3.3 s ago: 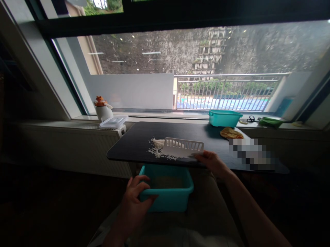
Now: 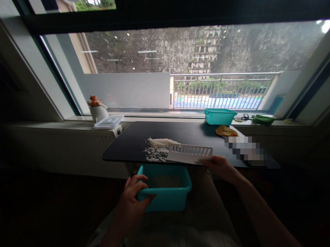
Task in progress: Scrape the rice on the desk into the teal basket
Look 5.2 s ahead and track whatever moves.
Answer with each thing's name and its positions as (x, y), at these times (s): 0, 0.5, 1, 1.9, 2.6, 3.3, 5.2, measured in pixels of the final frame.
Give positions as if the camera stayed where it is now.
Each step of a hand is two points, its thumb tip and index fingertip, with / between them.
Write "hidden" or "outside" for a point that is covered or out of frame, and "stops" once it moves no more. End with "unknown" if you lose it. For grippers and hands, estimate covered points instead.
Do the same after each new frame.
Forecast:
white slotted plastic scraper: (189, 154) (185, 154) (185, 153) (184, 158) (184, 157) (181, 155) (194, 155)
teal plastic basket: (164, 187) (163, 188) (164, 185) (170, 184) (164, 179) (161, 179) hidden
left hand: (153, 192)/(149, 195) (151, 192)/(147, 196) (152, 190)/(148, 194) (156, 196)/(153, 197) (144, 190)/(143, 192) (140, 193)/(142, 191) unknown
right hand: (202, 162)/(197, 159) (197, 160)/(193, 157) (197, 158)/(193, 156) (196, 158)/(191, 158) (191, 160)/(187, 158) (186, 158)/(181, 156) (200, 155)/(195, 155)

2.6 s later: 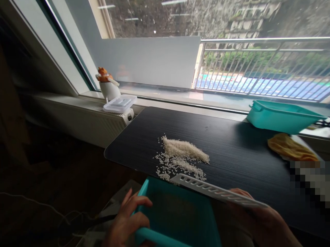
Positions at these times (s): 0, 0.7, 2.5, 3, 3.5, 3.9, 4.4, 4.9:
white slotted plastic scraper: (217, 191) (211, 187) (232, 188) (231, 202) (244, 205) (224, 183) (221, 187) (207, 185)
teal plastic basket: (178, 216) (173, 211) hidden hidden (195, 226) (188, 222) (181, 217) (176, 213)
left hand: (148, 231)/(147, 234) (142, 227)/(146, 228) unknown
right hand: (229, 204)/(222, 197) (220, 196)/(212, 189) (245, 194)/(234, 190) (246, 205)/(234, 202) (258, 212)/(243, 209) (235, 193)/(228, 190) (231, 196)/(222, 191) (219, 192)/(209, 189)

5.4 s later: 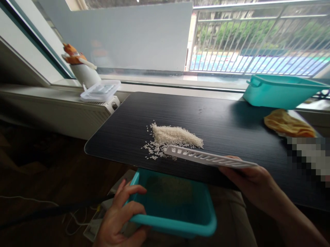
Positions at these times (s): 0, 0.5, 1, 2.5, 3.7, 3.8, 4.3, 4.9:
white slotted plastic scraper: (209, 158) (199, 166) (205, 172) (236, 159) (253, 191) (253, 185) (240, 182) (241, 159)
teal plastic basket: (172, 203) (173, 203) (169, 201) (184, 210) (183, 211) (183, 211) (182, 210) (181, 209)
left hand: (138, 217)/(144, 220) (139, 216)/(143, 221) (137, 214)/(140, 217) (149, 223)/(151, 227) (150, 222)/(152, 225) (150, 222)/(152, 226) (147, 222)/(150, 225) (146, 222)/(149, 225)
right hand: (221, 168)/(215, 166) (213, 173)/(204, 172) (215, 177)/(206, 176) (246, 172)/(239, 168) (262, 198)/(245, 192) (261, 192)/(247, 186) (247, 189)/(234, 183) (249, 175)/(243, 170)

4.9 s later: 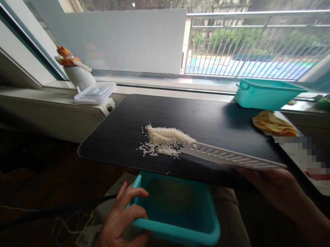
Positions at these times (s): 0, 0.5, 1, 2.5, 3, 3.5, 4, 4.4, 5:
white slotted plastic scraper: (231, 157) (211, 157) (225, 164) (208, 172) (222, 168) (216, 169) (200, 164) (205, 151) (207, 157)
teal plastic basket: (175, 208) (173, 207) (172, 205) (169, 202) (168, 202) (166, 201) (161, 200) (161, 203) (163, 200)
left hand: (140, 222)/(144, 225) (141, 219)/(142, 224) (139, 219)/(143, 223) (138, 215)/(140, 220) (137, 218)/(140, 220) (134, 217)/(137, 220) (129, 218)/(132, 222) (131, 221)/(131, 226) (130, 217)/(132, 219)
right hand: (239, 172)/(233, 168) (222, 168)/(216, 165) (234, 176)/(226, 171) (218, 175)/(207, 174) (229, 177)/(220, 173) (225, 182)/(217, 176) (209, 173)/(201, 170) (215, 162)/(210, 160) (213, 166)/(205, 161)

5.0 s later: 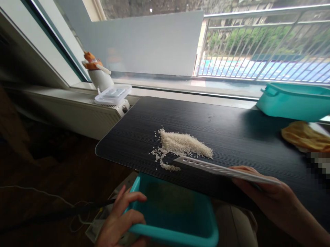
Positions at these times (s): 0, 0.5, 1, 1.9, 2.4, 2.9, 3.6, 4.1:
white slotted plastic scraper: (226, 171) (221, 170) (230, 186) (213, 176) (199, 170) (190, 161) (192, 179) (199, 178)
teal plastic basket: (174, 212) (174, 210) (173, 207) (169, 205) (166, 204) (164, 202) stops
left hand: (140, 225)/(142, 228) (142, 222)/(144, 225) (140, 220)/(143, 224) (140, 217)/(141, 222) (136, 217)/(139, 221) (133, 217)/(137, 221) (134, 216)/(137, 219) (135, 215)/(138, 219)
right hand: (233, 182)/(224, 175) (232, 180)/(222, 174) (239, 194)/(225, 187) (223, 182)/(210, 177) (212, 178)/(202, 175) (204, 171)/(196, 168) (207, 179)/(196, 177) (211, 183)/(199, 180)

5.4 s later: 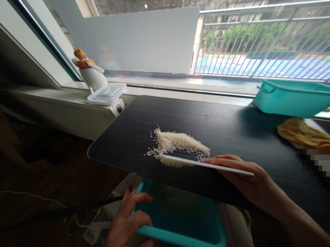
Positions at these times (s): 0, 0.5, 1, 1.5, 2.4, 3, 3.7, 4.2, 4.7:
white slotted plastic scraper: (207, 165) (236, 187) (257, 204) (240, 199) (225, 184) (219, 179) (218, 184) (217, 179) (212, 175)
teal plastic basket: hidden (182, 217) (188, 223) (178, 226) (170, 225) (172, 226) (172, 230) (170, 230) (166, 229)
pile of white rice: (177, 145) (177, 147) (177, 148) (177, 150) (175, 150) (175, 151) (175, 151) (173, 150) (174, 148)
right hand: (222, 169)/(210, 164) (246, 191)/(232, 182) (272, 213)/(251, 200) (266, 223)/(252, 210) (253, 213)/(240, 197) (247, 206)/(233, 193) (246, 209)/(233, 193) (243, 207)/(231, 194) (238, 200)/(226, 189)

